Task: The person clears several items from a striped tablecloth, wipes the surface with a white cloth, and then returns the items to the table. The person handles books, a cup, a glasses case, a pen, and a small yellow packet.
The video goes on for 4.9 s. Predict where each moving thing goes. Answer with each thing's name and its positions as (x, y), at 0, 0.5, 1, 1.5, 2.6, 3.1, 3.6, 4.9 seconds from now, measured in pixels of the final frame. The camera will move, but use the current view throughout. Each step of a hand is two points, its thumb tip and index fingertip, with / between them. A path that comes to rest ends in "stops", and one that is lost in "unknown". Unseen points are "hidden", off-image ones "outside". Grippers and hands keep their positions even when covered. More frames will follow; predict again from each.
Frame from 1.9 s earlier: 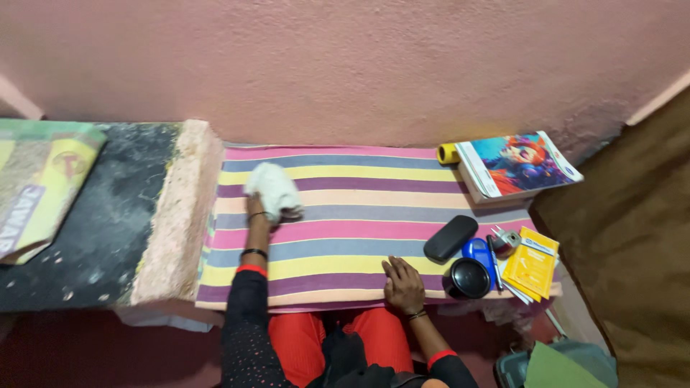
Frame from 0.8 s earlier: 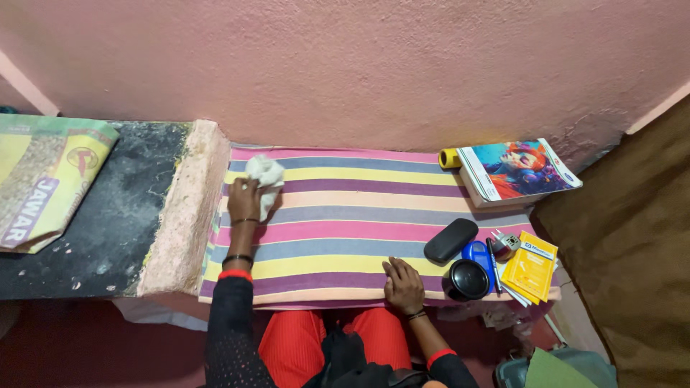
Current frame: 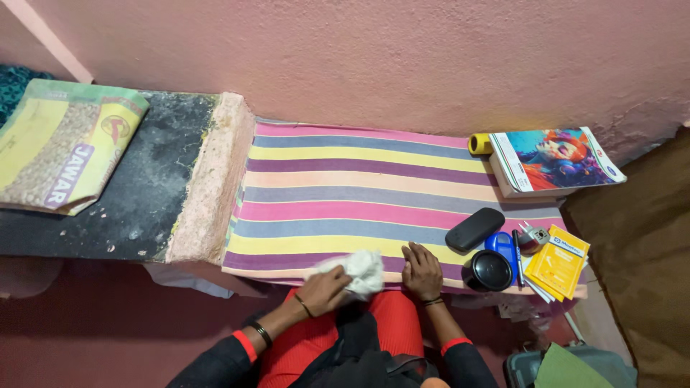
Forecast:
white cloth: (357, 273) (375, 189) (354, 176) (366, 169) (454, 156) (380, 142) (278, 140) (377, 131)
left hand: (346, 291)/(345, 280) (365, 180)/(361, 177) (349, 164)/(348, 150) (378, 182)/(366, 154) (446, 142)/(454, 152) (365, 131)/(379, 137) (265, 136)/(280, 132) (384, 125)/(358, 118)

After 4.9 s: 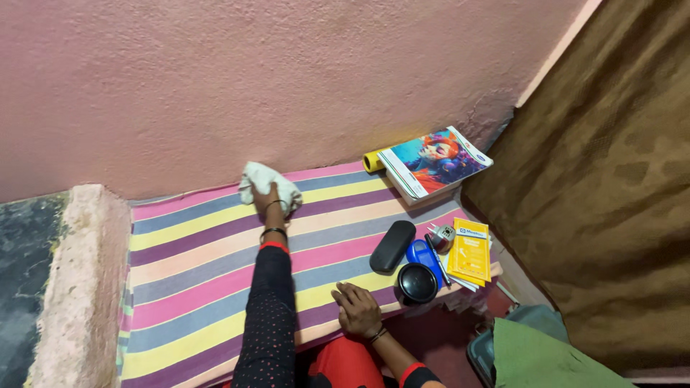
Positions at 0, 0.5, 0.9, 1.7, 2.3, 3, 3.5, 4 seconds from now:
white cloth: (271, 185) (357, 186) (386, 207) (239, 224) (261, 205) (299, 198) (153, 252) (193, 240)
left hand: (275, 178)/(247, 178) (361, 192)/(353, 172) (375, 219)/(390, 209) (253, 241)/(243, 224) (281, 208)/(266, 191) (290, 194)/(288, 197) (137, 254)/(128, 254) (191, 237)/(166, 243)

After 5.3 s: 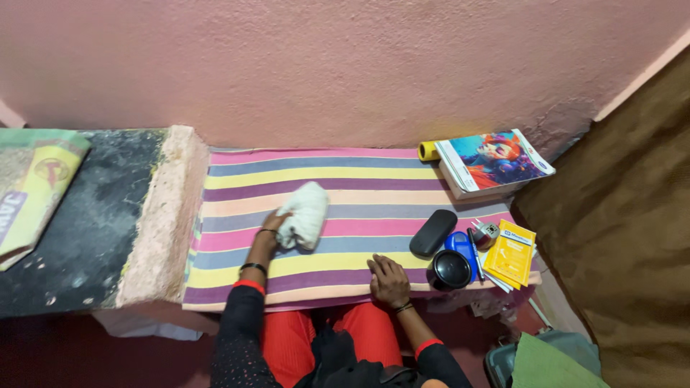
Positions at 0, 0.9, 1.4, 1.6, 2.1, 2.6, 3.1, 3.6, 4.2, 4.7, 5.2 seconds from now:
white cloth: (304, 214) (208, 288) (277, 246) (328, 234) (395, 249) (267, 277) (248, 261) (395, 243) (393, 284) (320, 198) (399, 179)
left hand: (294, 212)/(294, 206) (195, 294)/(191, 286) (274, 245)/(260, 234) (326, 232)/(314, 219) (391, 250)/(382, 238) (255, 280)/(245, 272) (248, 264)/(233, 251) (389, 235)/(377, 222) (383, 284)/(374, 266) (313, 202)/(303, 192) (390, 171)/(389, 163)
right hand: (374, 275)/(370, 260) (367, 269)/(363, 256) (378, 311)/(374, 287) (384, 330)/(381, 304) (380, 330)/(381, 305) (378, 330)/(381, 303) (377, 327)/(382, 300) (378, 326)/(380, 299) (369, 333)/(369, 322) (371, 334)/(371, 302) (376, 328)/(375, 301)

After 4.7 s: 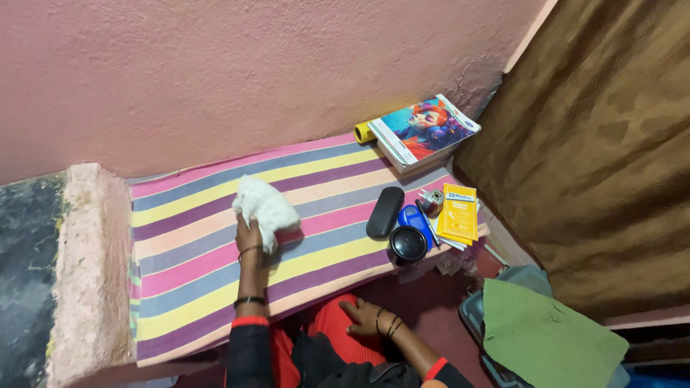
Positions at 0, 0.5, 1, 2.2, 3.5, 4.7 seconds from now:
white cloth: (265, 210) (342, 171) (159, 213) (270, 219) (349, 259) (291, 347)
left hand: (258, 217)/(246, 209) (331, 166)/(328, 157) (149, 221)/(139, 218) (257, 217)/(258, 208) (335, 256)/(335, 248) (301, 361)/(304, 349)
right hand: (349, 332)/(342, 301) (351, 325)/(346, 299) (347, 324)/(340, 298) stops

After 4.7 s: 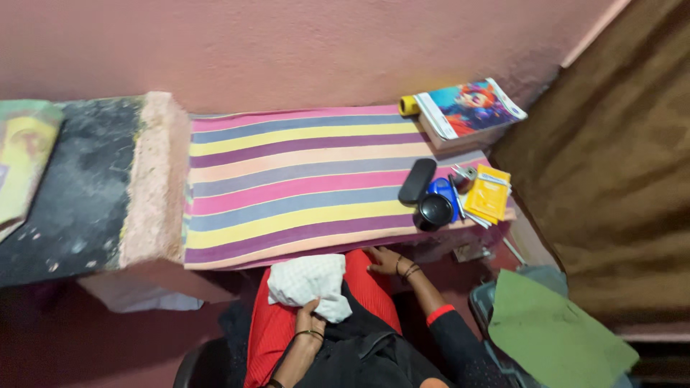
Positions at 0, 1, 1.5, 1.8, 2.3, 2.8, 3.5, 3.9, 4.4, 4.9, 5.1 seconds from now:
notebook with colorful portrait cover: (469, 109) (464, 108) (457, 112) (454, 115) (288, 170) (226, 186) (217, 159) stops
left hand: (317, 296)/(320, 289) (270, 294)/(270, 283) (254, 276)/(253, 261) (263, 265)/(266, 252) (254, 260)/(259, 249) (251, 254)/(238, 232) (252, 251)/(230, 225) (252, 253)/(231, 227) (251, 257)/(229, 230) (251, 252)/(229, 226) (253, 251)/(232, 225)
right hand: (362, 269)/(358, 245) (443, 132)/(449, 127) (448, 130)/(454, 133) (434, 137)/(439, 130) (314, 197)/(311, 181) (261, 224)/(264, 202) (235, 212)/(232, 191) (239, 217)/(231, 196) (318, 182)/(316, 164) (426, 114)/(430, 116) (433, 112)/(430, 119)

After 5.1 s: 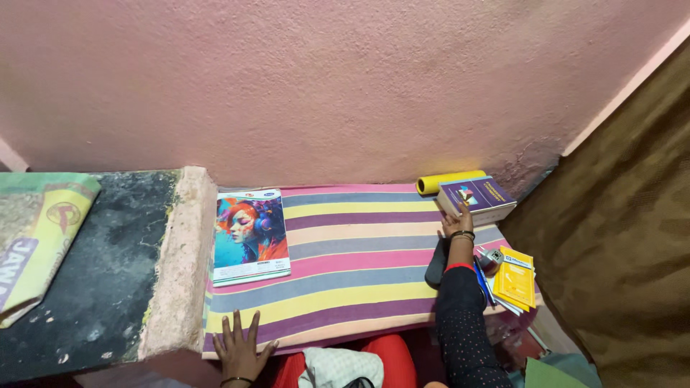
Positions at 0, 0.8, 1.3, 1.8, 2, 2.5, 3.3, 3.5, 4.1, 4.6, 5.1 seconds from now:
purple textbook: (477, 195) (459, 204) (310, 220) (303, 216) stops
white and teal box: (483, 216) (483, 216) (483, 216) (483, 216) (483, 216) (483, 216) (483, 216) (479, 202) (484, 188) (495, 183) (494, 201)
right hand: (460, 198)/(455, 203) (451, 211)/(452, 209) (330, 229)/(331, 224) (318, 243)/(313, 227) (320, 238)/(312, 226) (322, 236)/(331, 217) (448, 218)/(457, 208) (457, 216)/(477, 200) (450, 213)/(485, 196) (459, 211)/(477, 195) (481, 214)/(485, 202)

